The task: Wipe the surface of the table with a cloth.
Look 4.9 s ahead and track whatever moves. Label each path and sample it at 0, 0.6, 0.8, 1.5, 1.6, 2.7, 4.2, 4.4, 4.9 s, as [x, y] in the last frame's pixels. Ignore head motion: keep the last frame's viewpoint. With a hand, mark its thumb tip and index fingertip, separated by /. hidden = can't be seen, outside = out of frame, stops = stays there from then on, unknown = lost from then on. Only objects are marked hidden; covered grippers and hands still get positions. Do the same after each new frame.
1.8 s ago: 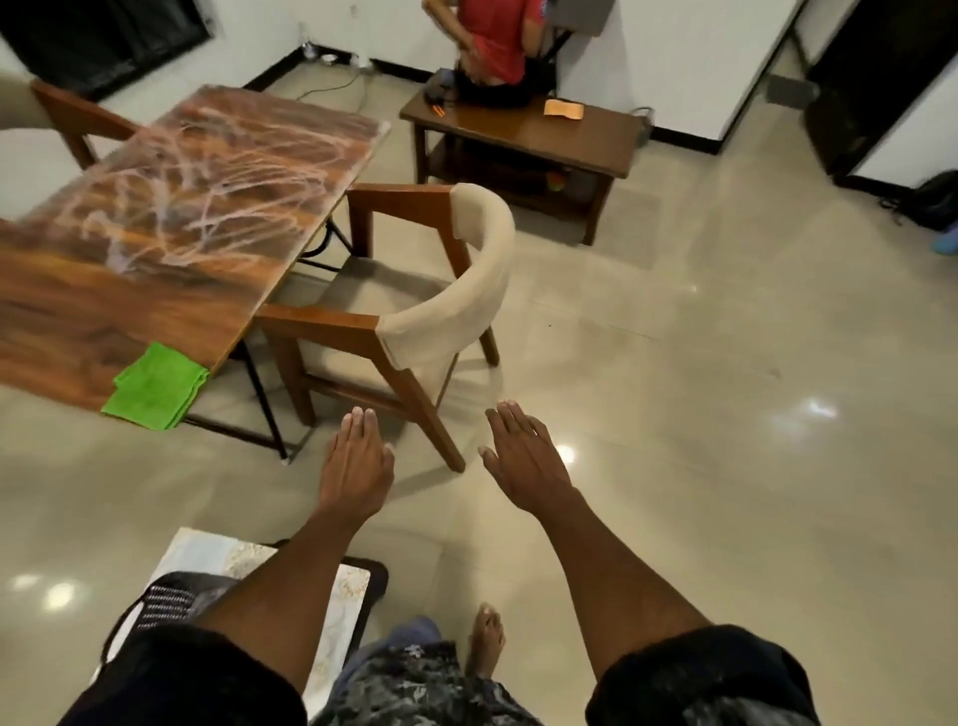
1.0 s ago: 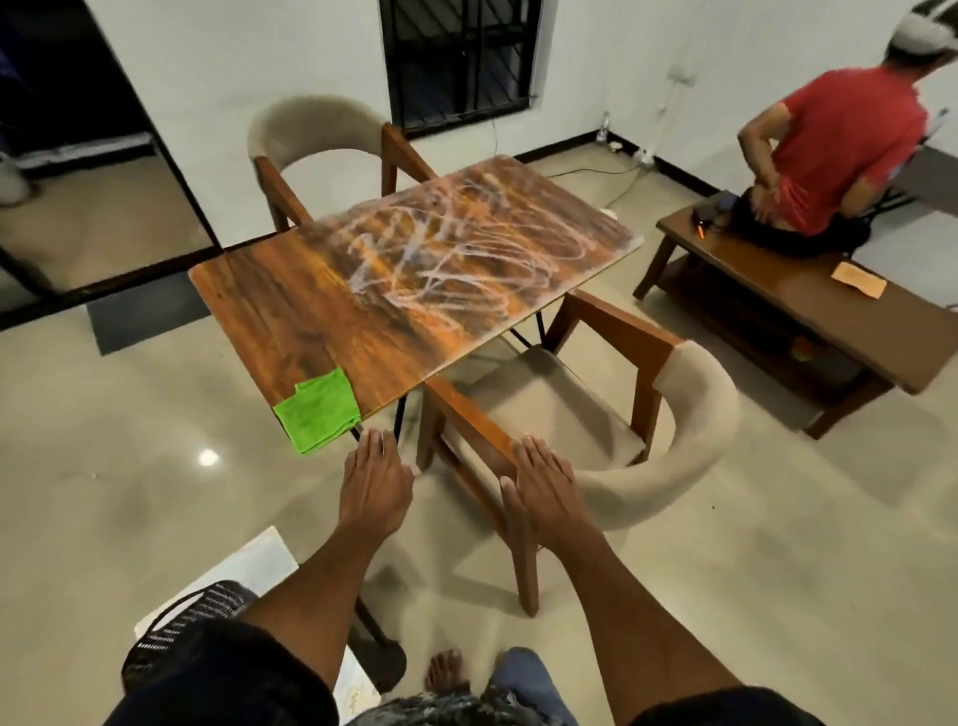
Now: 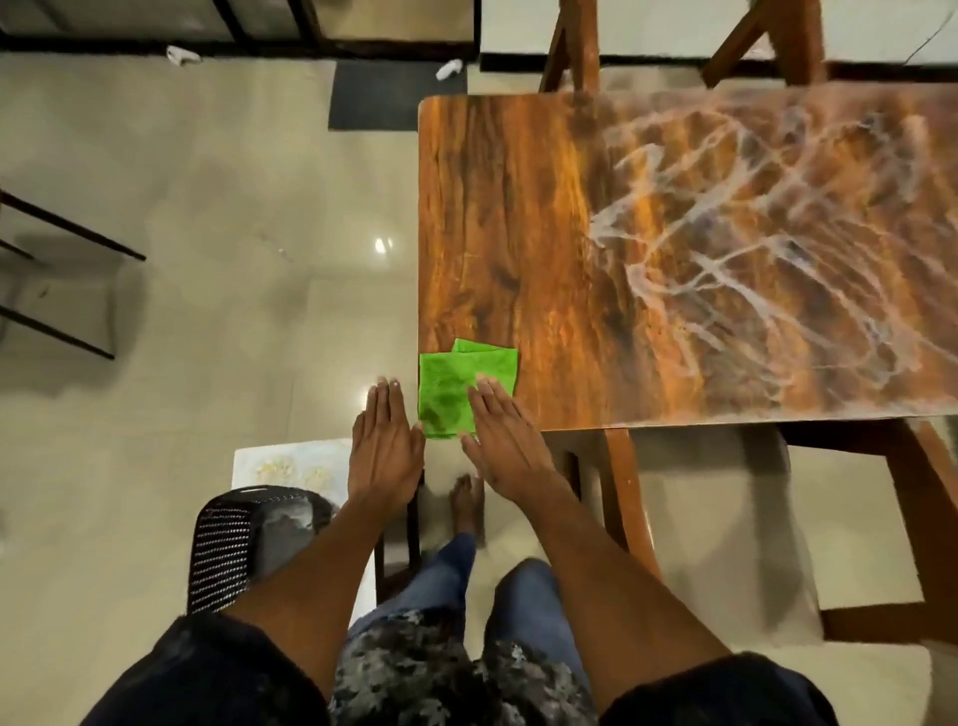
green folded cloth: [464, 389] [465, 285] [466, 279] [635, 371] [634, 356] [629, 316] [620, 380] [698, 384] [669, 309]
left hand: [413, 419]/[387, 381] [419, 330]/[391, 303] [421, 328]/[394, 305] [583, 324]/[562, 287] [584, 326]/[563, 288] [578, 326]/[563, 291] [571, 323]/[562, 287] [575, 324]/[566, 287] [579, 325]/[570, 290]
right hand: [461, 420]/[473, 381] [444, 276]/[457, 242] [443, 277]/[457, 244] [615, 366]/[635, 328] [614, 345]/[633, 309] [611, 308]/[625, 271] [603, 382]/[617, 339] [680, 382]/[702, 340] [651, 303]/[680, 274]

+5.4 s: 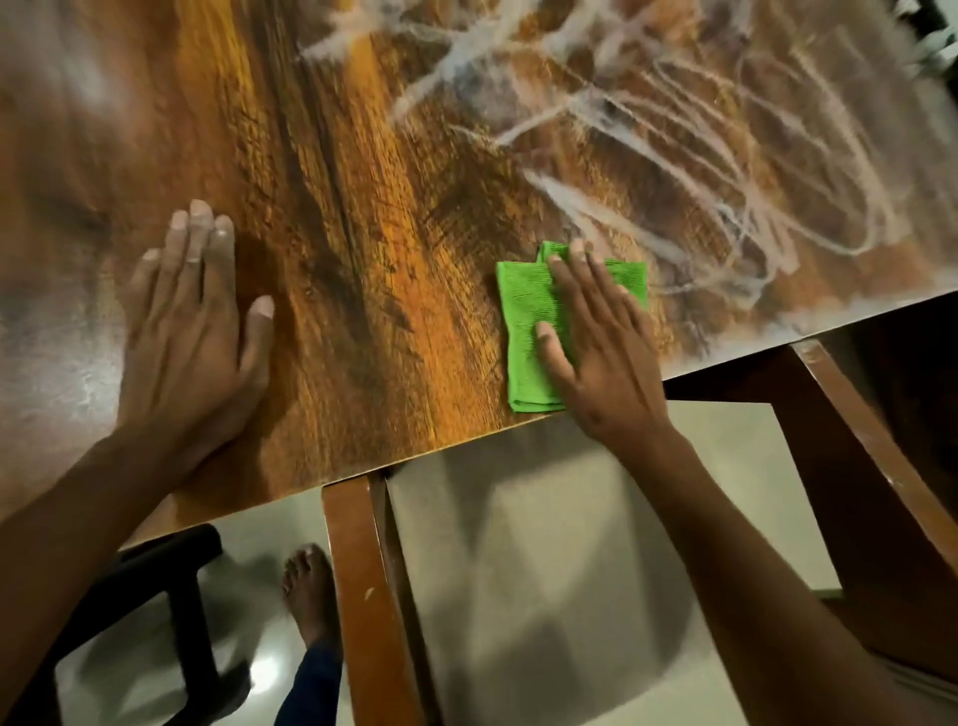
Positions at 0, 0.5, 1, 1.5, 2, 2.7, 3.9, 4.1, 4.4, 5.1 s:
green folded cloth: [572, 326] [504, 227] [390, 130] [590, 340] [335, 102] [580, 316] [648, 288] [670, 294] stops
left hand: [263, 293]/[213, 211] [415, 270]/[373, 204] [406, 270]/[370, 206] [408, 276]/[372, 211] [400, 274]/[370, 212] [405, 277]/[372, 211] [443, 257]/[398, 182] [745, 256]/[775, 85] unknown
right hand: [543, 325]/[559, 257] [464, 200]/[477, 138] [365, 107]/[368, 55] [568, 310]/[573, 238] [311, 69]/[316, 18] [565, 279]/[571, 214] [760, 282]/[808, 217] outside unknown

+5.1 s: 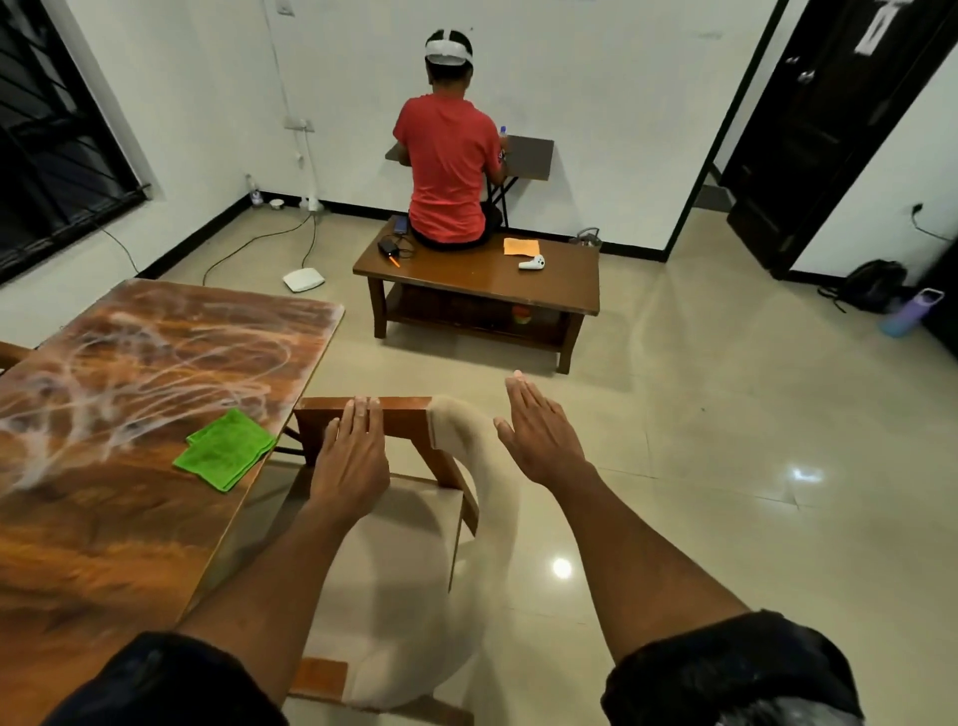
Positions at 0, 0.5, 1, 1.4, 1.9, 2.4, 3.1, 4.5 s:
left hand: [374, 444]/[368, 394] [529, 459]/[516, 413] [554, 439]/[532, 401] [525, 396]/[503, 369] [486, 373]/[460, 350] [503, 330]/[475, 313] [466, 318]/[436, 310] [344, 310]/[316, 332]
right hand: [498, 415]/[513, 375] [648, 455]/[653, 420] [634, 436]/[639, 405] [608, 394]/[612, 367] [559, 354]/[558, 332] [564, 309]/[557, 292] [505, 287]/[493, 273] [356, 264]/[334, 263]

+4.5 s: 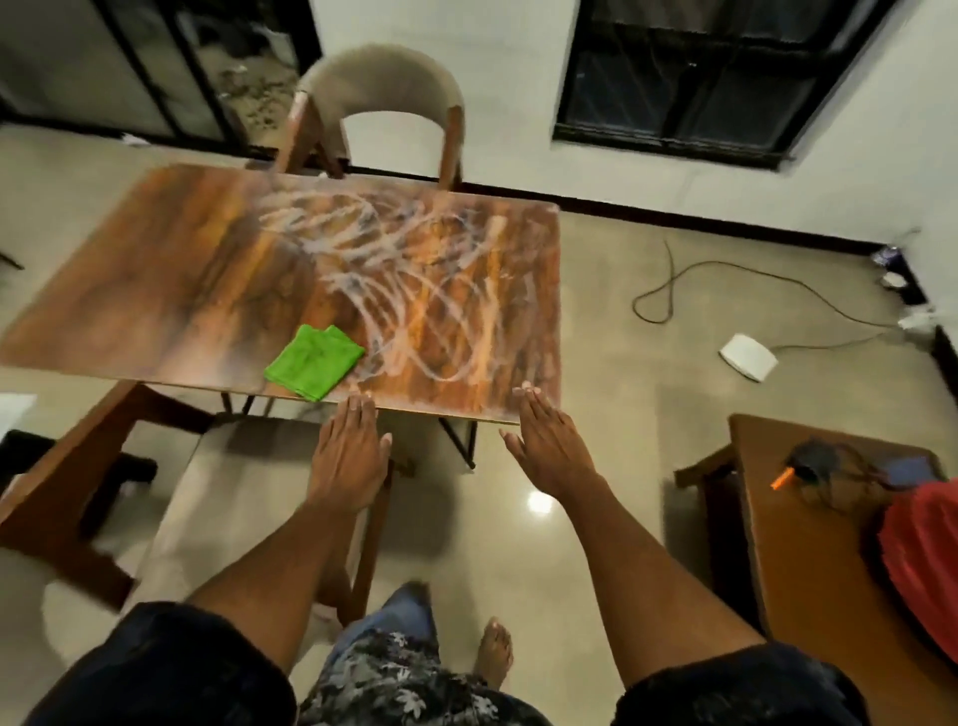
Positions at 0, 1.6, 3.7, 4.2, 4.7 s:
green folded cloth: [314, 361] hidden hidden [361, 349] [345, 303]

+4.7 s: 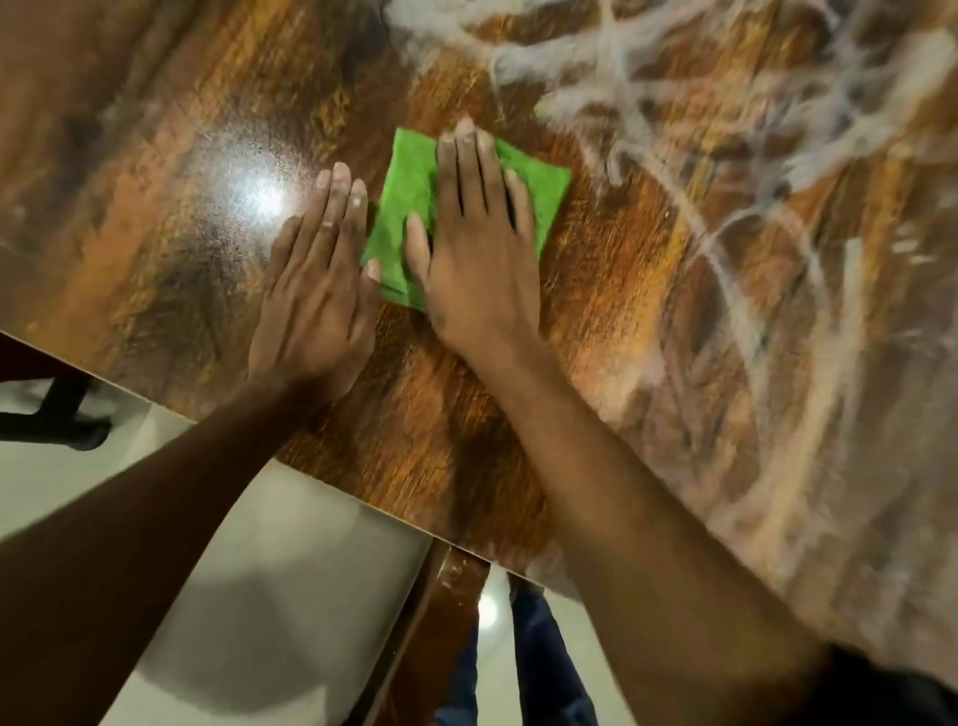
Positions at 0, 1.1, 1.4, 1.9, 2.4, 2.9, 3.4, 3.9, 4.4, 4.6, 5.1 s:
green folded cloth: [464, 228] [550, 495] [667, 333] [604, 534] [537, 496] [751, 500] [724, 499] [820, 420] [832, 626] [824, 554] [842, 639]
left hand: [369, 256]/[348, 177] [546, 329]/[529, 248] [541, 337]/[526, 258] [536, 340]/[527, 262] [517, 333]/[510, 256] [603, 349]/[590, 267] [554, 350]/[541, 270] [701, 430]/[684, 349] [734, 448]/[730, 374] [727, 447]/[724, 373] [725, 446]/[730, 375]
right hand: [420, 214]/[465, 144] [511, 495]/[587, 421] [655, 304]/[712, 248] [565, 526]/[635, 455] [484, 474]/[581, 421] [715, 480]/[793, 413] [686, 486]/[756, 423] [817, 404]/[869, 342] [790, 610]/[863, 541] [776, 500]/[874, 461] [788, 607]/[874, 557]

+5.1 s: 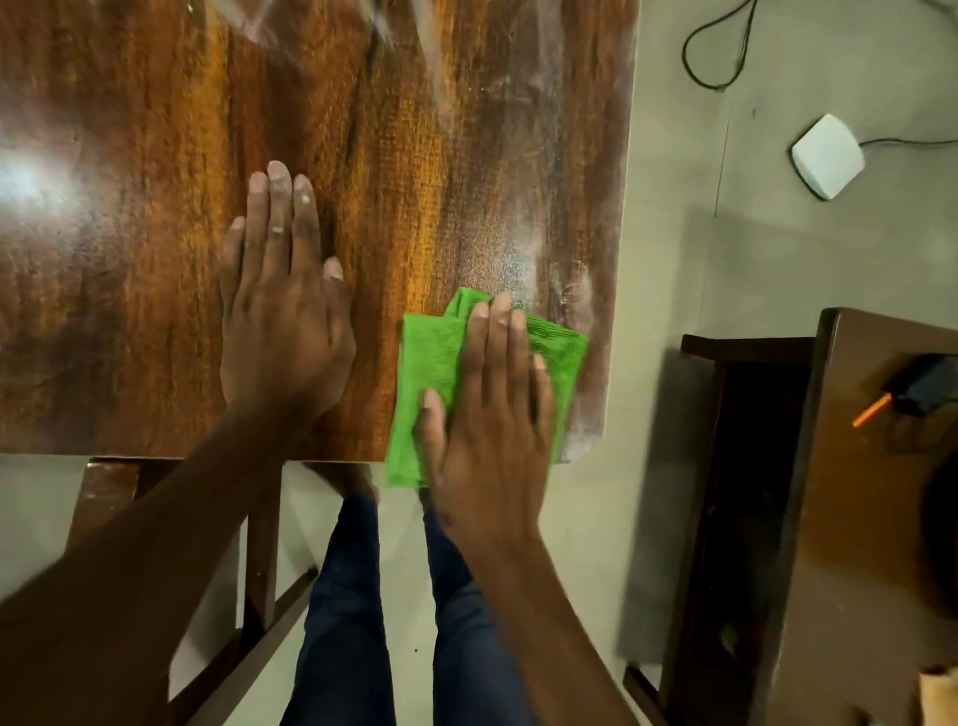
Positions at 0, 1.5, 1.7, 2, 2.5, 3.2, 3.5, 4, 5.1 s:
green folded cloth: [484, 395] [536, 225] [544, 189] [404, 59] [541, 101] [368, 52] [388, 84] [421, 361] [554, 72]
right hand: [439, 387]/[494, 314] [506, 243]/[501, 153] [524, 198]/[512, 105] [368, 63]/outside [539, 127]/[470, 68] [361, 78]/[272, 37] [381, 126]/[291, 76] [426, 406]/[332, 380] [544, 97]/[480, 20]

